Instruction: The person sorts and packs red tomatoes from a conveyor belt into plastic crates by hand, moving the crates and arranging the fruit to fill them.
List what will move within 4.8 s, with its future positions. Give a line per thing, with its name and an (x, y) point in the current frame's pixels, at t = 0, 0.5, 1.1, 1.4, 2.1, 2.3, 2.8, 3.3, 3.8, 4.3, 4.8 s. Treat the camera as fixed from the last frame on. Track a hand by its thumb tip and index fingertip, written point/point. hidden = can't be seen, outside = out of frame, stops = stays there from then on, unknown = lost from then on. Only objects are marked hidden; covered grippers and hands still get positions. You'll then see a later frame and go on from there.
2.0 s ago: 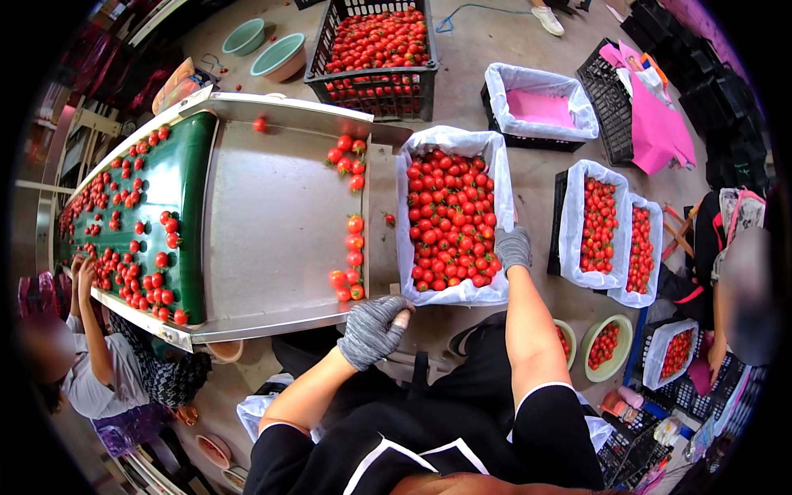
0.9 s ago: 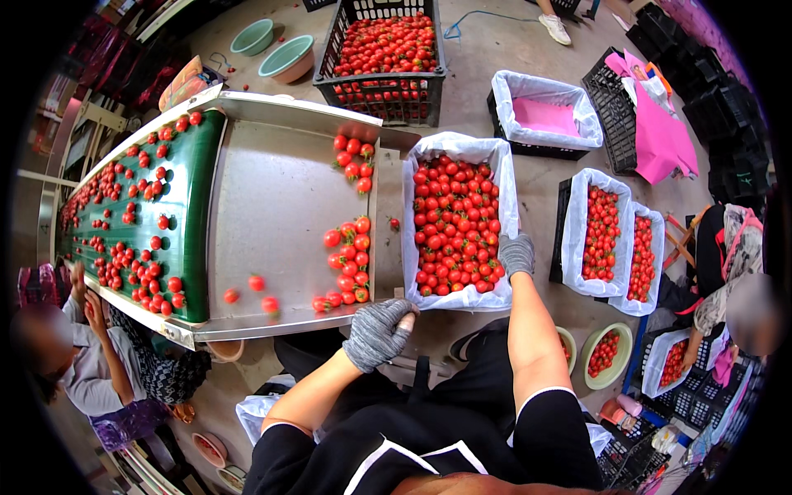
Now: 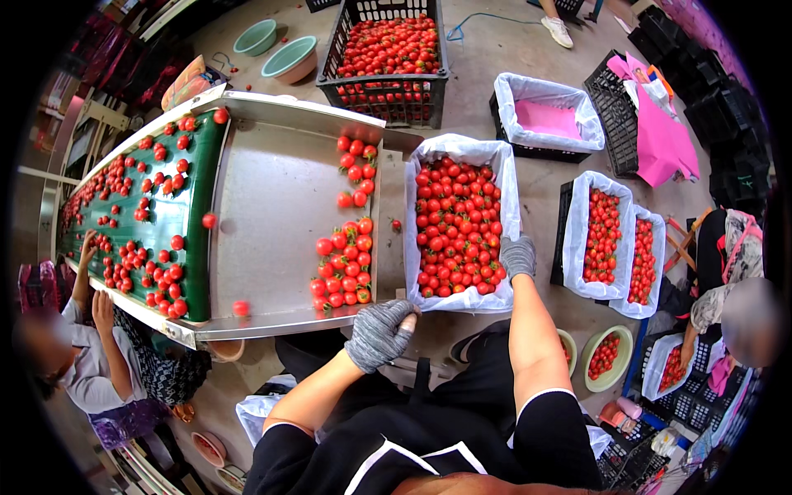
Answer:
metal chute gate with lever handle: (376, 223) (378, 223) (393, 223) (392, 225) (389, 224) (389, 223) (375, 223) (374, 216) stops
left hand: (414, 316)/(415, 312) (415, 316)/(416, 312) (455, 332)/(450, 326) (437, 331)/(440, 324) (443, 326)/(440, 323) (450, 326)/(445, 323) (417, 336)/(414, 329) (427, 302)/(452, 288) (442, 277)/(450, 281) (416, 245)/(415, 206) (458, 207)/(452, 178)

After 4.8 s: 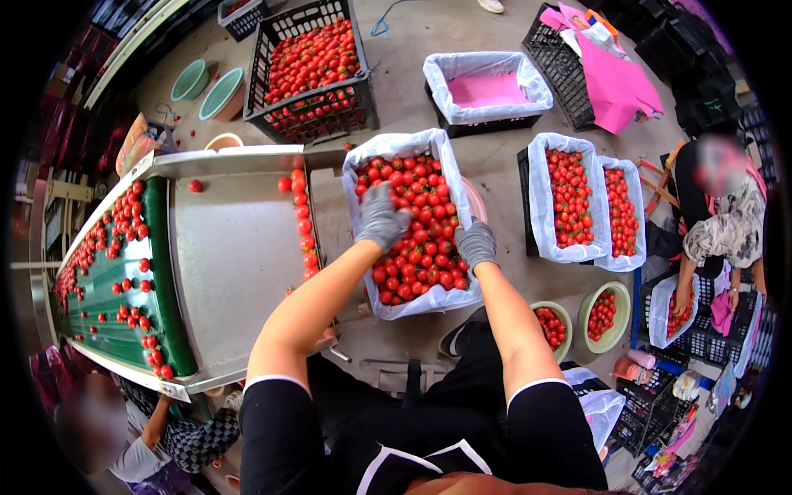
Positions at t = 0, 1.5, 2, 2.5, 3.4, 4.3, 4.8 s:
white-lined black crate full of tomatoes: (412, 224) (593, 194) (588, 187) stops
handful of red tomatoes: hidden hidden hidden hidden (360, 219) (559, 269) (620, 235)
left hand: (402, 207)/(390, 179) (594, 212)/(587, 206) (388, 337)/(385, 328) (354, 325)/(348, 320) (362, 298)/(363, 296) (497, 301)/(504, 272) (419, 348)/(424, 340)
right hand: (460, 228)/(467, 223) (624, 213)/(634, 209) (434, 258)/(421, 253) (366, 298)/(361, 293) (348, 212)/(345, 210) (579, 255)/(560, 241) (635, 226)/(631, 213)

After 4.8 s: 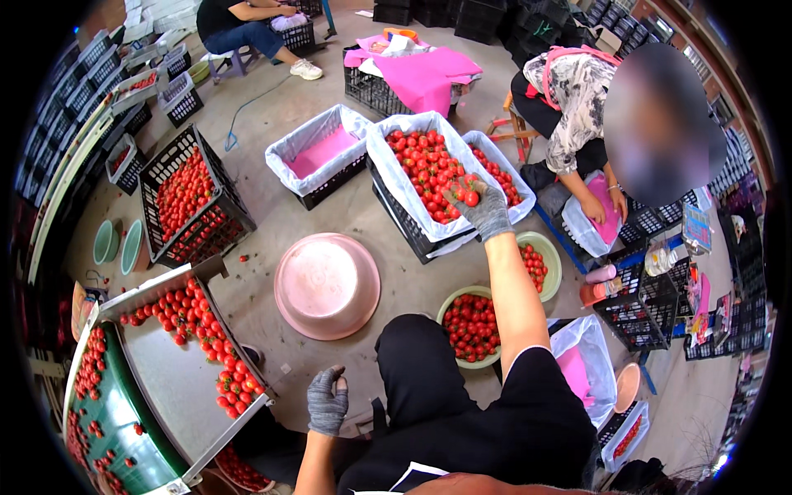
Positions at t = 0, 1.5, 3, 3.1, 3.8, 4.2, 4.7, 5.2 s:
white-lined black crate with pink bottom sheet: (579, 369) (579, 369) (579, 369) (579, 369) (576, 381) (595, 322) (394, 204) (300, 283)
left hand: (341, 379)/(341, 371) (243, 401)/(241, 392) (228, 406)/(223, 398) (228, 400)/(223, 391) (233, 386)/(229, 379) (239, 383)/(234, 379) (247, 385)/(239, 381) (252, 394)/(244, 391)
right hand: (474, 178)/(468, 171) (446, 148)/(449, 145) (448, 356)/(447, 352) (487, 366)/(481, 372) (562, 393)/(556, 388) (574, 354)/(569, 353) (476, 228)/(473, 212) (343, 243)/(357, 237)

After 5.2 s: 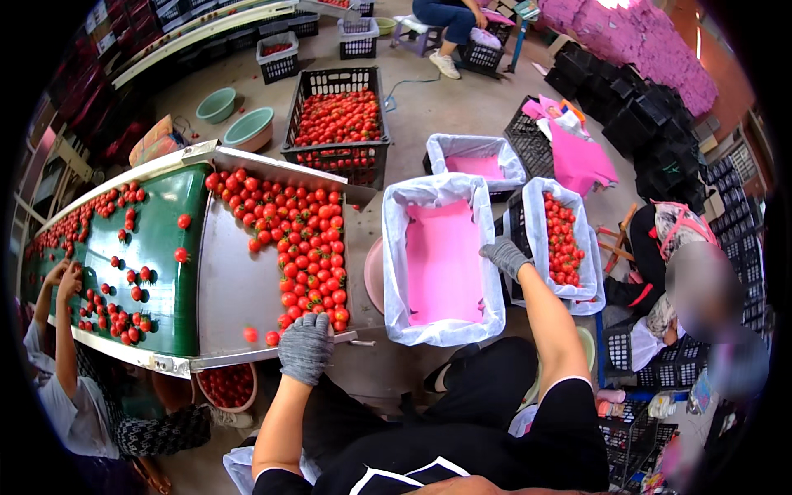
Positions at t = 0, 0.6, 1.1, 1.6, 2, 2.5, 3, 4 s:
white-lined black crate with pink bottom sheet: (442, 260) (413, 260) (413, 261) (410, 264) stops
left hand: (328, 325)/(322, 319) (341, 346)/(342, 330) (382, 354)/(381, 338) (332, 233)/(335, 216) (312, 251)/(312, 229) (316, 219)/(313, 212) (315, 225)/(314, 213) (331, 137)/(324, 131)
right hand: (479, 251)/(487, 253) (451, 261)/(457, 247) (448, 261)/(455, 258) stops

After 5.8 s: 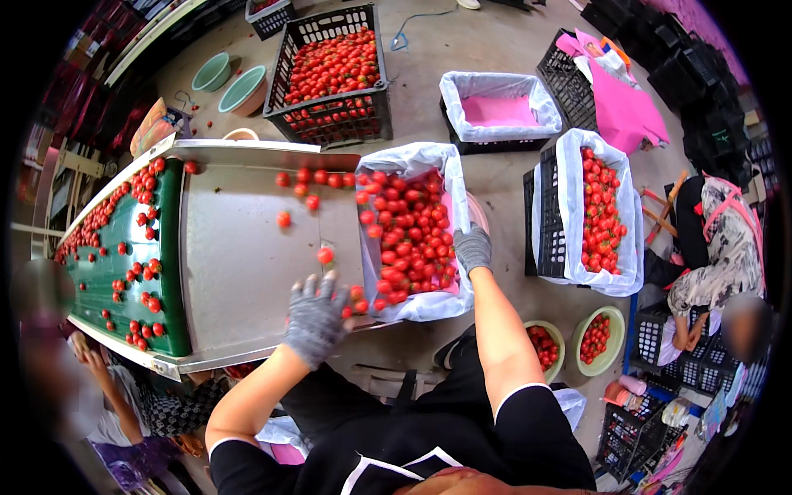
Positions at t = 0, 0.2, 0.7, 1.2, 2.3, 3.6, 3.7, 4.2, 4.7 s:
metal chute gate with lever handle: (343, 245) (343, 245) (338, 244) (327, 244) (322, 232) stops
small bunch of red tomatoes: hidden hidden hidden hidden hidden hidden hidden (428, 250) (415, 238)
left hand: (351, 320)/(347, 289) (347, 341)/(342, 309) (400, 337)/(400, 325) (376, 357)/(366, 346) (421, 262)/(427, 247) (439, 234)/(425, 241) (437, 235)/(427, 241) (442, 240)/(443, 243) (423, 221)/(439, 226)

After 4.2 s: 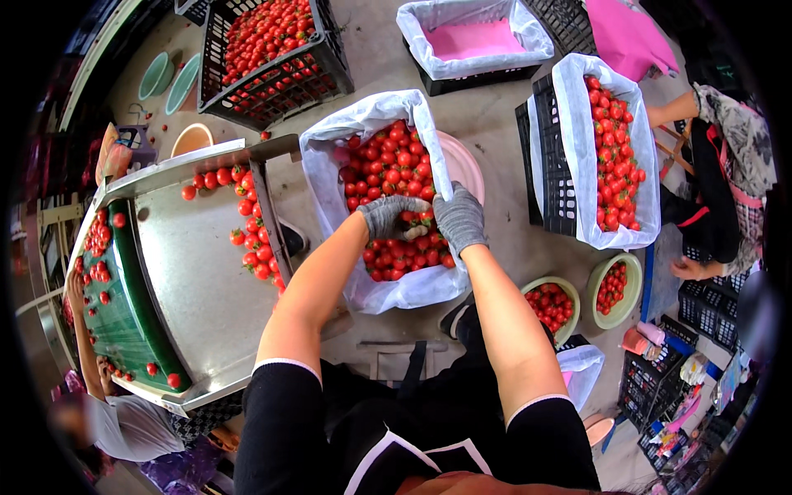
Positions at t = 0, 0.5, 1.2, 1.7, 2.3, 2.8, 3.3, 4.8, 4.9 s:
small bunch of red tomatoes: (410, 219) (386, 216) (376, 206) (360, 143) hidden hidden hidden hidden hidden
left hand: (424, 206)/(426, 208) (391, 194)/(414, 194) (370, 171)/(392, 166) (357, 157)/(359, 141) (396, 194)/(388, 192) (398, 175)/(400, 180) (419, 181)/(416, 191) (300, 90)/(290, 74) (308, 109)/(301, 96)

